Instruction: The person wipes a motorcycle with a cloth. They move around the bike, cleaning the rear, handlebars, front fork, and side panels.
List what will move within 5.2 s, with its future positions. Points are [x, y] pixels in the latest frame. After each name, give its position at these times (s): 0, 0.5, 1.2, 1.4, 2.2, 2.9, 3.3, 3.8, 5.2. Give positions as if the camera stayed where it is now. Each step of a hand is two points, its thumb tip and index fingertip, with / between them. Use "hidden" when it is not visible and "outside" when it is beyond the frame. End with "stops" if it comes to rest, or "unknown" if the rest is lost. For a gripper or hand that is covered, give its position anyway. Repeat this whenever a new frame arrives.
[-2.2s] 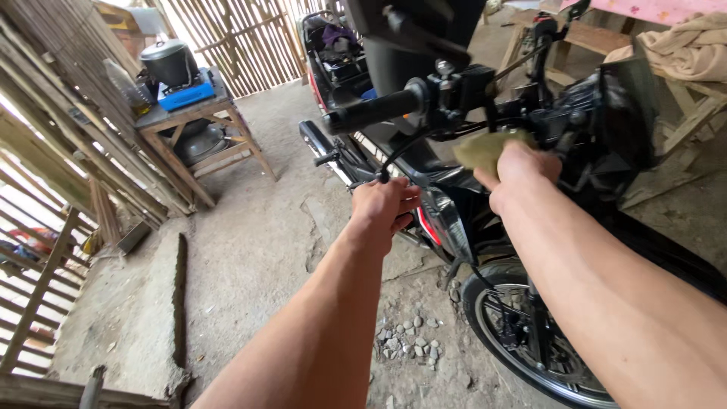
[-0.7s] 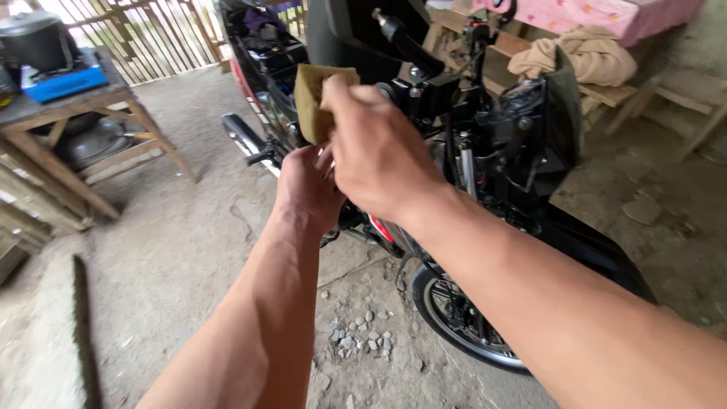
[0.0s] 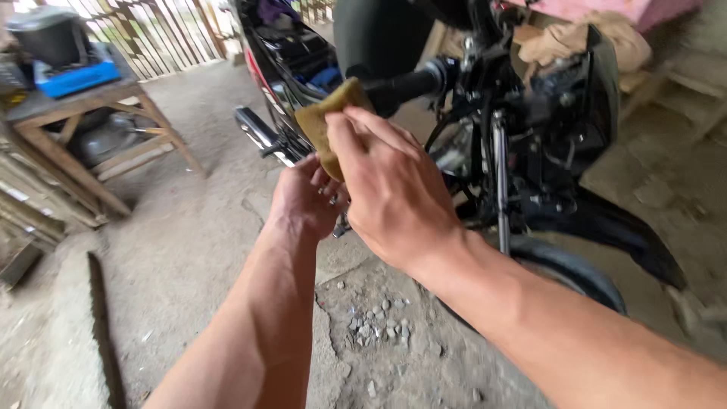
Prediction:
olive-yellow sponge cloth: [331, 123] [339, 117] [401, 196] [425, 206] [439, 216] [411, 207] [416, 168] [363, 179] [418, 236]
left hand: [311, 157]/[328, 148] [290, 149]/[318, 148] [306, 162]/[326, 165] [316, 156]/[334, 161] [357, 152]/[358, 149] [353, 145]/[370, 136] [355, 144]/[369, 133] [355, 145]/[368, 138] [375, 184]/[380, 186]
right hand: [357, 136]/[339, 120] [369, 123]/[364, 113] [408, 194]/[416, 196] [428, 208]/[445, 211] [441, 215]/[456, 224] [401, 207]/[413, 213] [397, 176]/[416, 167] [370, 182]/[377, 189] [430, 237]/[437, 238]

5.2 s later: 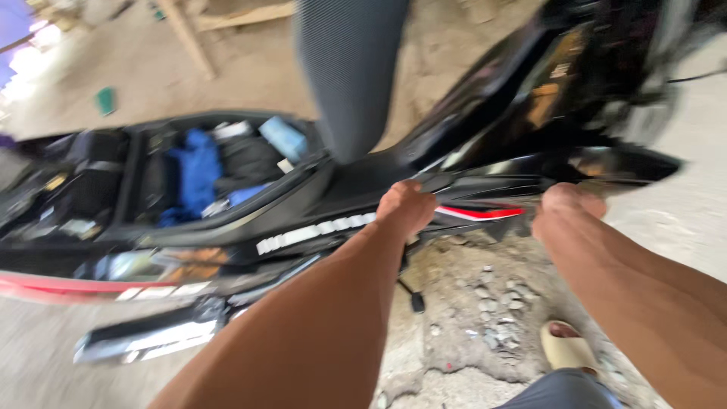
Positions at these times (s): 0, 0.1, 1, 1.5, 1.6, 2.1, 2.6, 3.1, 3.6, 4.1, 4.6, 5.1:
olive-yellow sponge cloth: [511, 204] [517, 203] [454, 215] [302, 248] [305, 246] [337, 214] [327, 210] [307, 218] [107, 274] [384, 230] [444, 154] [531, 60]
left hand: [426, 211]/[427, 207] [440, 208]/[440, 206] [345, 228]/[350, 240] [285, 256]/[290, 260] [280, 257]/[288, 257] [308, 218]/[314, 213] [275, 245]/[275, 239] [212, 293]/[219, 289] [163, 306]/[161, 298] [222, 277]/[220, 265] [384, 183]/[388, 177] [454, 68]/[447, 52]
right hand: [530, 190]/[524, 185] [516, 190]/[511, 186] [460, 203]/[461, 199] [304, 239]/[300, 232] [317, 246]/[311, 239] [362, 210]/[353, 212] [343, 211]/[340, 209] [302, 216]/[308, 213] [115, 290]/[117, 275] [381, 221]/[386, 218] [480, 146]/[466, 137] [600, 64]/[564, 50]

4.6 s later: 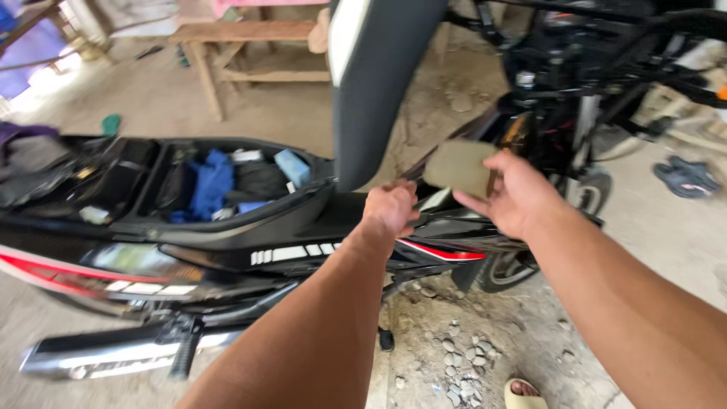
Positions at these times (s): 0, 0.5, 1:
olive-yellow sponge cloth: [460, 167] [526, 102] [535, 79]
left hand: [412, 184]/[412, 185] [479, 101]/[471, 95] [530, 71]/[509, 92]
right hand: [487, 162]/[476, 158] [565, 106]/[545, 99] [568, 86]/[544, 92]

